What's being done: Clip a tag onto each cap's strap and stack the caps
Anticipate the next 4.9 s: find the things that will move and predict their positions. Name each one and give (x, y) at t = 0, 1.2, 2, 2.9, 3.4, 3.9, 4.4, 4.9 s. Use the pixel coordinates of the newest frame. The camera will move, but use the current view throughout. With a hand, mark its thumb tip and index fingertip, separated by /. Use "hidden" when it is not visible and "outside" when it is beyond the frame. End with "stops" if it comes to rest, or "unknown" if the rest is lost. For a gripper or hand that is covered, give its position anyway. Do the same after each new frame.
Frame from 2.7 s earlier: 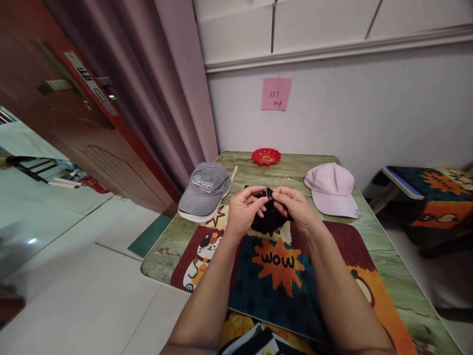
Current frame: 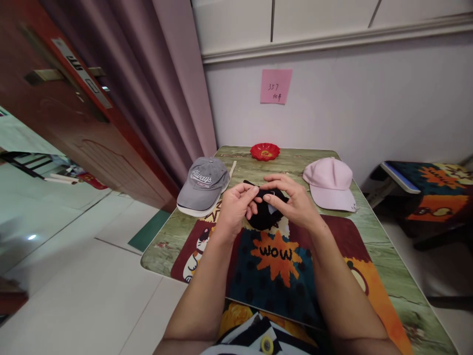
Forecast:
left hand: (262, 186)/(258, 194) (269, 198)/(268, 193) (271, 198)/(269, 192) (277, 207)/(276, 201) (273, 212)/(274, 206) (267, 199)/(264, 193) (265, 192)/(255, 184) (264, 194)/(258, 202)
right hand: (267, 195)/(263, 191) (275, 189)/(279, 194) (274, 187)/(277, 193) (275, 201)/(277, 202) (272, 205)/(276, 210) (265, 207)/(263, 188) (264, 200)/(262, 191) (263, 201)/(263, 192)

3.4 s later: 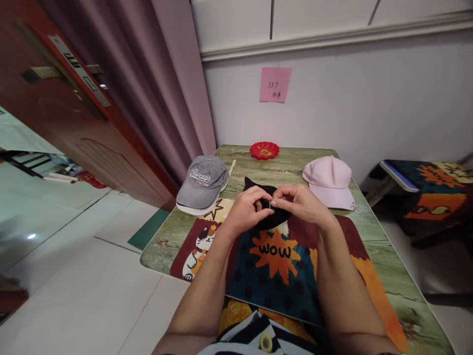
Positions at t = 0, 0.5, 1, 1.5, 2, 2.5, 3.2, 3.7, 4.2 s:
left hand: (272, 210)/(272, 204) (265, 197)/(262, 191) (263, 191)/(254, 182) (263, 192)/(257, 201) (264, 189)/(258, 197) (266, 191)/(260, 199) (263, 195)/(256, 203) (248, 189)/(245, 191) (262, 196)/(259, 196)
right hand: (270, 203)/(275, 208) (264, 205)/(262, 187) (263, 198)/(261, 189) (262, 199)/(261, 191) (264, 197)/(260, 191) (265, 200)/(259, 192) (259, 201)/(257, 192) (264, 193)/(261, 186) (264, 199)/(264, 197)

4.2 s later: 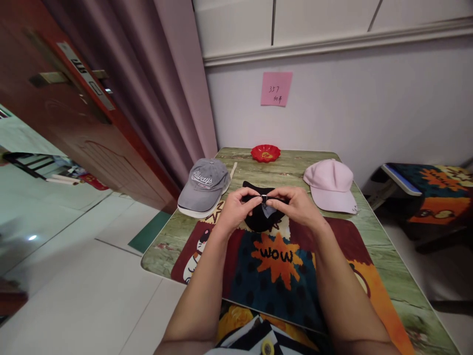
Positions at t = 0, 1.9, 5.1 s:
black baseball cap: (263, 209) (273, 213) (320, 172)
left hand: (264, 198)/(260, 199) (212, 191)/(244, 176) (234, 191)/(233, 188)
right hand: (266, 202)/(265, 200) (308, 182)/(292, 175) (316, 191)/(347, 182)

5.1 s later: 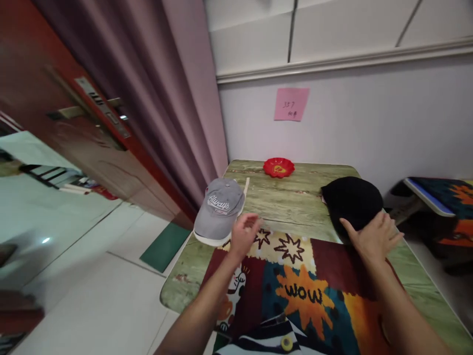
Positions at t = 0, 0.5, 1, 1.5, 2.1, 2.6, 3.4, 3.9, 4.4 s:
gray cap with white lettering: (220, 207) (224, 208) (233, 199) (285, 245) (287, 223) (292, 227) (293, 231) stops
left hand: (259, 222)/(257, 217) (217, 191)/(217, 191) (225, 192)/(222, 191) (261, 202)/(271, 213) (280, 223)/(277, 216) (283, 218)/(287, 211) (287, 213)/(290, 209) (289, 212)/(284, 205) (292, 217)/(288, 208)
right hand: (345, 219)/(381, 211) (314, 235)/(314, 230) (288, 203)/(272, 208) (295, 214)/(287, 210) (308, 233)/(302, 224) (307, 207)/(306, 207) (291, 205)/(290, 209) (292, 207)/(290, 209) (290, 209)/(289, 207)

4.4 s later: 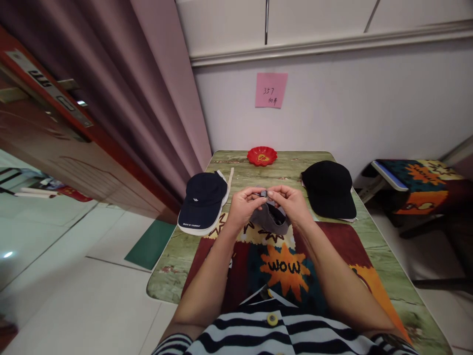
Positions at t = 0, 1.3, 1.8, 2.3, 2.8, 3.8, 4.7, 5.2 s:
left hand: (269, 200)/(266, 192) (266, 199)/(267, 192) (268, 205)/(267, 199) (268, 205)/(269, 202) (267, 208)/(269, 205) (265, 205)/(267, 201) (267, 208)/(260, 202) (265, 204)/(262, 200)
right hand: (267, 193)/(267, 192) (268, 194)/(268, 193) (274, 189)/(273, 188) (273, 194)/(271, 196) (273, 202)/(269, 204) (267, 207)/(265, 197) (265, 206)/(262, 203) (264, 206)/(264, 202)

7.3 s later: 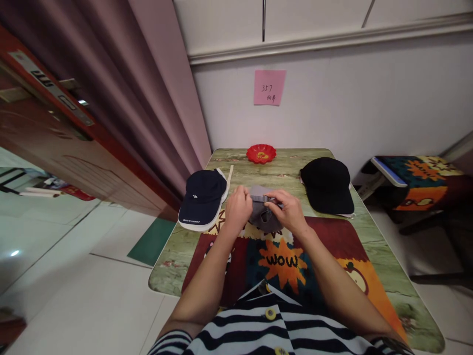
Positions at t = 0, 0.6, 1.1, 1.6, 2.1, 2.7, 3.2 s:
gray cap with white lettering: (265, 210) (266, 209) (266, 210) (266, 212) (267, 209) (252, 223) (321, 154)
left hand: (248, 195)/(250, 194) (260, 202)/(255, 206) (267, 210)/(263, 204) (252, 228)/(253, 217) (236, 198)/(244, 195) (233, 190)/(247, 190) (269, 224)/(267, 225)
right hand: (266, 202)/(264, 196) (270, 201)/(280, 210) (270, 200)/(281, 210) (278, 232)/(273, 216) (293, 194)/(290, 195) (283, 223)/(272, 228) (346, 162)/(338, 157)

